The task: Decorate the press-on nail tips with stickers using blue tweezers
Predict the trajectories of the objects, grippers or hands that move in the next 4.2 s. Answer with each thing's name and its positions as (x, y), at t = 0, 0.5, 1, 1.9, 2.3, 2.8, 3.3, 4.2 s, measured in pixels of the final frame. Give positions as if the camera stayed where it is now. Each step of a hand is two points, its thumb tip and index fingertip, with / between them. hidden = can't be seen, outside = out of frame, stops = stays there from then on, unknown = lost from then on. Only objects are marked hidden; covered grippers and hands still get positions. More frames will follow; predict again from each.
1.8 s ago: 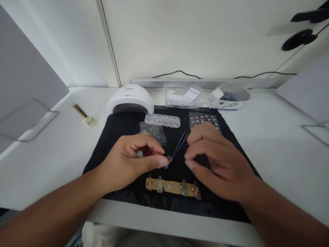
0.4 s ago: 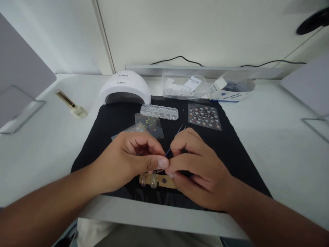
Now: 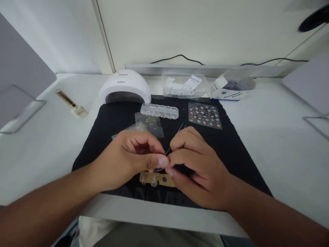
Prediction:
nail tip on gold stand: (168, 161) (168, 161) (168, 162) (169, 163) (174, 170) (175, 178) (176, 185) (176, 187)
left hand: (179, 169)/(163, 159) (180, 162)/(164, 161) (181, 172)/(165, 164) (175, 173)/(170, 166) (181, 192)/(170, 181) (177, 189)/(171, 189) (161, 181)/(176, 196) (155, 186)/(176, 201)
right hand: (170, 162)/(168, 170) (171, 162)/(170, 173) (170, 162)/(172, 175) (171, 162)/(173, 162) (173, 167)/(174, 170) (178, 171)/(176, 174) (177, 170)/(176, 176) (179, 171)/(178, 181)

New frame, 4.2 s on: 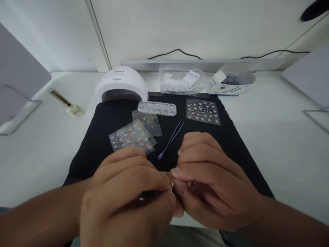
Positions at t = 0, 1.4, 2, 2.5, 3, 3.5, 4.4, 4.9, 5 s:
nail tip on gold stand: (172, 185) (170, 183) (166, 169) (170, 165) (175, 170) (178, 173) (183, 175) (214, 157) (232, 129)
left hand: (150, 184)/(171, 200) (167, 181)/(161, 195) (180, 185)/(169, 178) (183, 183)/(175, 168) (189, 194)/(181, 171) (197, 198)/(178, 176) (193, 193)/(180, 177) (166, 162)/(163, 160) (156, 141)/(155, 144)
right hand: (174, 169)/(173, 180) (169, 180)/(170, 174) (168, 173)/(168, 169) (165, 168)/(167, 165) (168, 170)/(175, 161) (173, 174)/(181, 168) (170, 183)/(180, 166) (197, 156)/(208, 145) (213, 131)/(221, 124)

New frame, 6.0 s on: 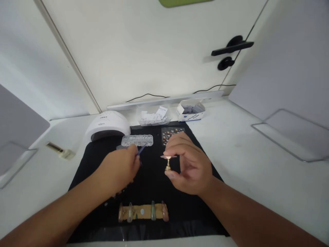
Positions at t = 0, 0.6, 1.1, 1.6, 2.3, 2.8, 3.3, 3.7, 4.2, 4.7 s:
blue tweezers: (140, 152) (128, 177) (127, 175) (128, 175) (128, 174) (128, 174) (127, 176) (127, 174) (127, 174) (116, 180)
nail tip on gold stand: (168, 163) (154, 185) (151, 184) (150, 184) (150, 185) (150, 186) (150, 186) (150, 186) (150, 186) (137, 195)
left hand: (137, 156)/(134, 158) (123, 187)/(132, 180) (121, 189)/(131, 177) (121, 187)/(131, 175) (121, 189)/(132, 176) (121, 189)/(131, 176) (120, 190)/(131, 176) (121, 187)/(131, 176) (120, 189)/(130, 175) (132, 188)/(129, 192)
right hand: (164, 165)/(165, 158) (150, 188)/(148, 177) (146, 192)/(146, 178) (145, 190)/(145, 178) (145, 191)/(144, 179) (147, 193)/(145, 179) (147, 191)/(145, 179) (147, 192)/(145, 179) (146, 190)/(145, 178) (137, 195)/(132, 186)

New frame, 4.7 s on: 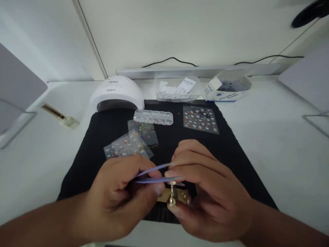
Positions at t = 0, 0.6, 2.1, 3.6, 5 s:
blue tweezers: (150, 176) (153, 178) (160, 180) (159, 181) (166, 184)
nail tip on gold stand: (172, 193) (164, 189) (192, 196) (191, 197) (176, 198)
left hand: (162, 181)/(161, 187) (155, 175)/(157, 184) (157, 186)/(156, 176) (156, 187)/(158, 173) (163, 188)/(164, 194)
right hand: (168, 190)/(165, 181) (166, 183)/(161, 178) (184, 193)/(184, 180) (181, 196)/(184, 182) (173, 200)/(169, 189)

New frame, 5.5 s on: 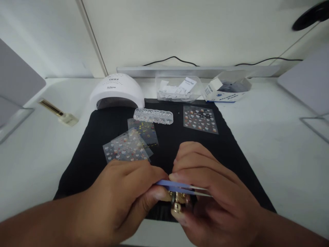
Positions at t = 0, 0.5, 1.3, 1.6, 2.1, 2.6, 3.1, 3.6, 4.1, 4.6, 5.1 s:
blue tweezers: (170, 185) (171, 187) (170, 188) (171, 189) (171, 189) (171, 189) (168, 189) (158, 183) (152, 186) (155, 196) (156, 211)
nail tip on gold stand: (176, 199) (178, 201) (178, 203) (178, 204) (177, 205) (176, 204) (180, 202) (179, 199) (166, 197) (162, 189) (159, 194)
left hand: (164, 189)/(166, 192) (165, 194)/(169, 194) (165, 193)/(168, 195) (165, 195)/(162, 200) (165, 193)/(161, 200) (166, 195)/(167, 193) (167, 200)/(167, 187) (162, 194)/(164, 192) (159, 185)/(161, 196) (154, 183)/(156, 193) (155, 189)/(150, 197)
right hand: (170, 199)/(170, 184) (171, 199)/(170, 186) (169, 202)/(170, 187) (168, 207)/(169, 188) (170, 205)/(171, 187) (168, 200)/(170, 184) (170, 201)/(173, 187) (172, 198)/(172, 186) (169, 191)/(161, 183) (166, 186)/(159, 181) (161, 189)/(157, 187)

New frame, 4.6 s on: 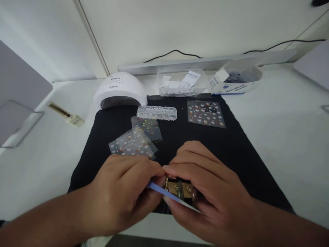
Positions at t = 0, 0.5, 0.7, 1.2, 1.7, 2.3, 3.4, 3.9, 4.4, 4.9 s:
blue tweezers: (160, 190) (162, 205) (161, 208) (154, 197) (151, 182) (154, 184) (159, 227) (154, 231) (154, 226) (155, 223)
nail tip on gold stand: (167, 183) (164, 189) (163, 191) (169, 192) (175, 204) (174, 204) (164, 201) (163, 202) (164, 208) (164, 208)
left hand: (159, 178)/(161, 188) (160, 184)/(155, 192) (158, 184)/(152, 193) (150, 183)/(163, 184) (161, 198)/(160, 185) (173, 200)/(165, 193) (154, 190)/(149, 203) (155, 193)/(147, 206) (161, 196)/(151, 207) (160, 195)/(157, 205)
right hand: (171, 181)/(164, 176) (167, 184)/(162, 181) (165, 188)/(161, 186) (169, 190)/(163, 180) (171, 190)/(166, 186) (173, 192)/(169, 189) (166, 192)/(159, 186) (162, 196)/(157, 189) (163, 199)/(156, 193) (162, 199)/(159, 196)

